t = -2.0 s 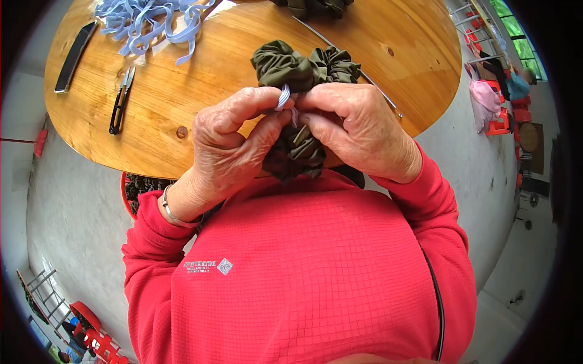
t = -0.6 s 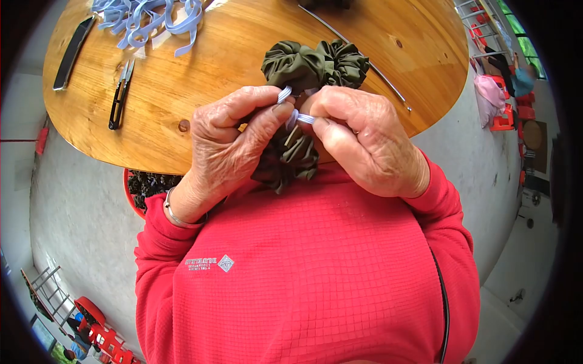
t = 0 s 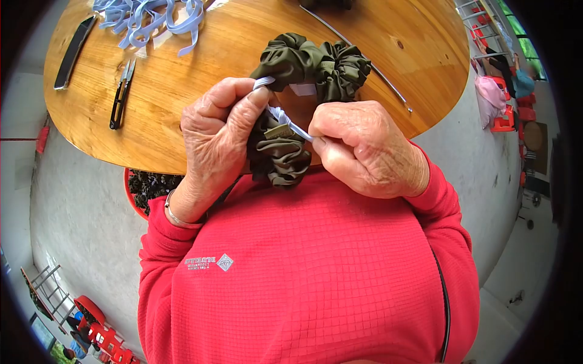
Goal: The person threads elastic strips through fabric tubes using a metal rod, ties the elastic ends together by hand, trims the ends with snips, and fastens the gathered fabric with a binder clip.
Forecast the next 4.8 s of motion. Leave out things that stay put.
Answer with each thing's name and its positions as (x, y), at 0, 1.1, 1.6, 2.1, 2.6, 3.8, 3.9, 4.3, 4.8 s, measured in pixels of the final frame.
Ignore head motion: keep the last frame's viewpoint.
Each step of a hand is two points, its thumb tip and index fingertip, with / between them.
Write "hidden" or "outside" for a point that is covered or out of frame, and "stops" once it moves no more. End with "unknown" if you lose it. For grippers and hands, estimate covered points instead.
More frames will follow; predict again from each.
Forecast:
olive green fabric scrunchie: (279, 153) (287, 157) (291, 182) (273, 171) (191, 108) (177, 53) (172, 51) (162, 60) (174, 83)
olive green fabric scrunchie: (290, 61) (293, 59) (291, 70) (287, 67) (265, 99) (246, 94) (242, 88) (221, 105) (216, 127)
olive green fabric scrunchie: (343, 70) (343, 70) (343, 70) (343, 70) (312, 110) (297, 130) (296, 127) (291, 130) (294, 147)
black binder clip: hidden (356, 98) (356, 98) (356, 98) (317, 132) (281, 151) (275, 149) (258, 160) (251, 172)
light blue elastic strip: (265, 84) (278, 88) (281, 122) (272, 110) (236, 95) (214, 76) (208, 70) (196, 83) (193, 91)
left hand: (265, 93)/(269, 94) (278, 103)/(276, 96) (279, 166)/(297, 128) (266, 132)/(274, 119) (200, 94)/(202, 90) (211, 81)/(221, 80) (209, 79)/(218, 78) (197, 81)/(206, 94) (191, 97)/(200, 98)
right hand: (322, 143)/(326, 143) (290, 154)/(307, 130) (309, 171)/(313, 153) (297, 162)/(298, 141) (269, 104)/(263, 87) (236, 103)/(231, 82) (236, 101)/(228, 78) (135, 77)/(128, 65) (125, 116)/(116, 104)

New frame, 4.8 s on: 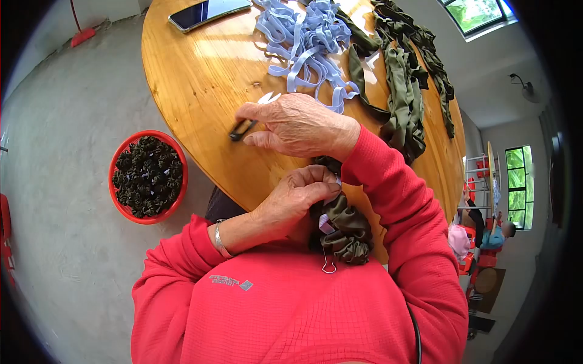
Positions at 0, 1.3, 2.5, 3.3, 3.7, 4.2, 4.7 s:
olive green fabric scrunchie: (326, 164) (348, 148) (350, 151) (369, 166) (380, 172) (373, 171) (373, 178)
olive green fabric scrunchie: (339, 215) (332, 212) (342, 209) (335, 220) (326, 230) (326, 237) (325, 242)
olive green fabric scrunchie: (350, 244) (327, 245) (338, 250) (341, 243) (335, 241) (338, 243) (339, 245)
black thread snips: (251, 120) (362, 192) (380, 189) (369, 188) (377, 178) (360, 186) (377, 196)
black binder clip: (322, 248) (312, 255) (320, 244) (328, 253) (330, 264) (334, 269) (336, 273)
light blue elastic strip: (337, 182) (332, 171) (342, 180) (361, 197) (361, 198) (357, 197) (355, 202)
left hand: (336, 186)/(336, 188) (327, 177)/(333, 170) (340, 185)/(344, 180) (362, 195)/(358, 196) (341, 218)/(342, 225) (349, 207)/(348, 204) (346, 212)/(347, 211)
right hand: (255, 140)/(247, 118) (369, 212)/(374, 174) (373, 198)/(368, 181) (370, 191)/(374, 188) (378, 186)/(382, 184) (369, 196)/(374, 196) (380, 208)/(378, 194)

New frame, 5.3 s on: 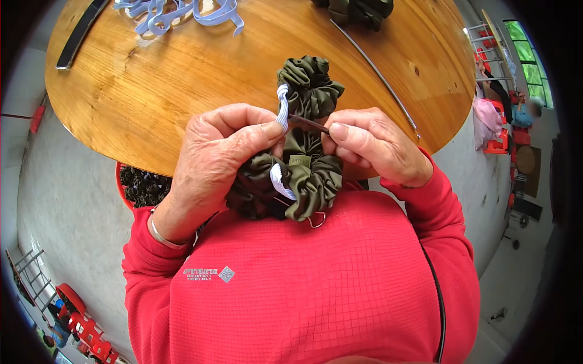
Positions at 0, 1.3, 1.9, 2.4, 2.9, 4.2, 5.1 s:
olive green fabric scrunchie: (309, 86) (280, 73) (279, 71) (275, 73) stops
olive green fabric scrunchie: (255, 187) (250, 175) (250, 175) (249, 177) (245, 178) (265, 218) (270, 254)
olive green fabric scrunchie: (312, 180) (305, 173) (303, 171) (303, 173) (299, 169) (329, 202) (348, 192)
black thread snips: (314, 126) (292, 110) (289, 109) (290, 113) (292, 105) (361, 65) (361, 65)
black binder clip: (314, 218) (308, 209) (307, 208) (309, 208) (308, 206) (322, 228) (337, 248)
light blue elastic strip: (282, 111) (268, 104) (267, 103) (268, 105) (266, 114) (301, 167) (307, 212)
left hand: (271, 123)/(277, 131) (261, 110)/(262, 126) (262, 109)/(264, 121) (262, 114)/(266, 122) (258, 116)/(265, 127) (293, 183)/(297, 173) (226, 199)/(248, 225)
right hand: (335, 127)/(337, 155) (295, 106)/(314, 133) (293, 104)/(312, 130) (296, 107)/(315, 132) (301, 103)/(319, 131) (317, 133)/(320, 148) (325, 217)/(323, 201)

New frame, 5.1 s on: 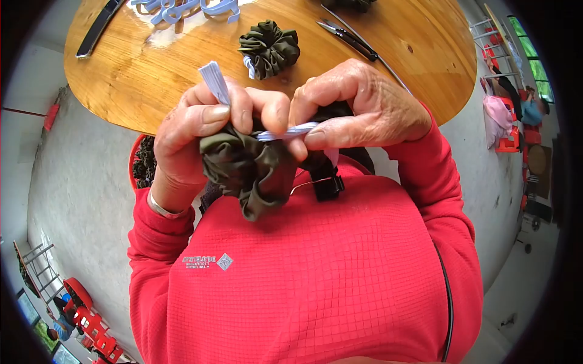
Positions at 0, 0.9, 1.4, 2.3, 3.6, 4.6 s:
olive green fabric scrunchie: (248, 168) (251, 129) (241, 119) (275, 132) (309, 138) (311, 126)
olive green fabric scrunchie: (330, 123) (328, 92) (322, 89) (319, 52) (323, 59) (319, 45)
black binder clip: (325, 185) (319, 120) (334, 109) (325, 106) hidden hidden
light blue elastic strip: (287, 133) (293, 95) (286, 85) (293, 69) (307, 85) (306, 74)
left hand: (209, 104)/(229, 138) (239, 82)/(263, 93) (248, 71)/(260, 86) (296, 76)/(305, 100) (308, 109)/(312, 98) (309, 94)/(315, 83)
right hand: (307, 144)/(309, 137) (307, 88)/(305, 87) (309, 83)/(308, 76) (327, 87)/(331, 70) (336, 111)/(339, 101) (338, 105)/(337, 102)

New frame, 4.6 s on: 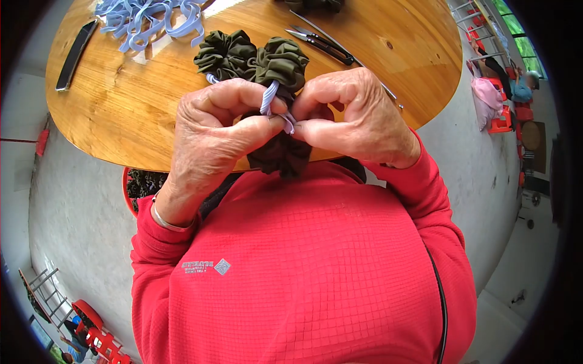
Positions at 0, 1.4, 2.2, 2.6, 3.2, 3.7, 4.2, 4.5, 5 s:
olive green fabric scrunchie: (280, 155) (285, 161) (259, 181) (261, 186) (242, 203) (214, 142) (212, 85) (208, 81) (210, 86)
olive green fabric scrunchie: (281, 65) (270, 66) (273, 81) (274, 90) (281, 119) (315, 157) (290, 166) (271, 174) (250, 163)
black binder clip: hidden hidden (295, 126) (291, 127) (298, 159) (358, 153) (332, 148) (312, 169) (279, 186)
light blue elastic strip: (270, 99) (265, 101) (264, 136) (271, 127) (267, 141) (263, 133) (260, 102) (247, 109) (241, 116)
left hand: (275, 121)/(280, 108) (272, 118)/(266, 108) (262, 120)/(256, 122) (269, 148)/(273, 141) (255, 159)/(264, 150) (225, 138)/(232, 127) (211, 134)/(213, 110) (227, 120)/(241, 118) (231, 125)/(242, 126)
right hand: (306, 129)/(306, 124) (298, 122)/(296, 113) (328, 164)/(330, 166) (319, 139)/(319, 143) (285, 129)/(261, 109) (285, 134)/(280, 139) (274, 119)/(242, 108) (260, 130)/(234, 103) (271, 140)/(245, 106)

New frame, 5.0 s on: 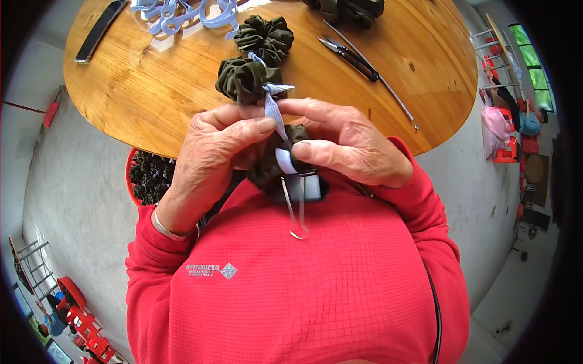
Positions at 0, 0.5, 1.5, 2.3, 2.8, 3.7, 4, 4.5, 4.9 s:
olive green fabric scrunchie: (248, 80) (275, 85) (307, 126) (317, 101) (313, 100) (306, 99) (306, 100) (304, 98) (302, 97)
olive green fabric scrunchie: (276, 162) (280, 167) (244, 193) (281, 161) (290, 165) stops
black thread snips: (350, 57) (350, 57) (350, 57) (350, 57) (355, 59) (354, 82) (357, 90) (367, 85) (355, 132)
black binder clip: (302, 187) (294, 195) (234, 217) (265, 181) stops
light blue elastic strip: (274, 115) (281, 123) (284, 139) (310, 107) (308, 115) (300, 109) stops
left hand: (262, 122)/(271, 125) (274, 120)/(285, 128) (264, 142)/(269, 147) (299, 114)/(306, 119) (300, 128)/(309, 133) (293, 123)/(299, 134) stops
right hand: (303, 142)/(278, 106) (308, 116)/(311, 99) (336, 127)/(342, 124) (374, 85)/(374, 82) (362, 72)/(369, 63) (371, 101)/(374, 90) (372, 107)/(374, 97) (375, 99)/(373, 100) (372, 141)/(356, 133)

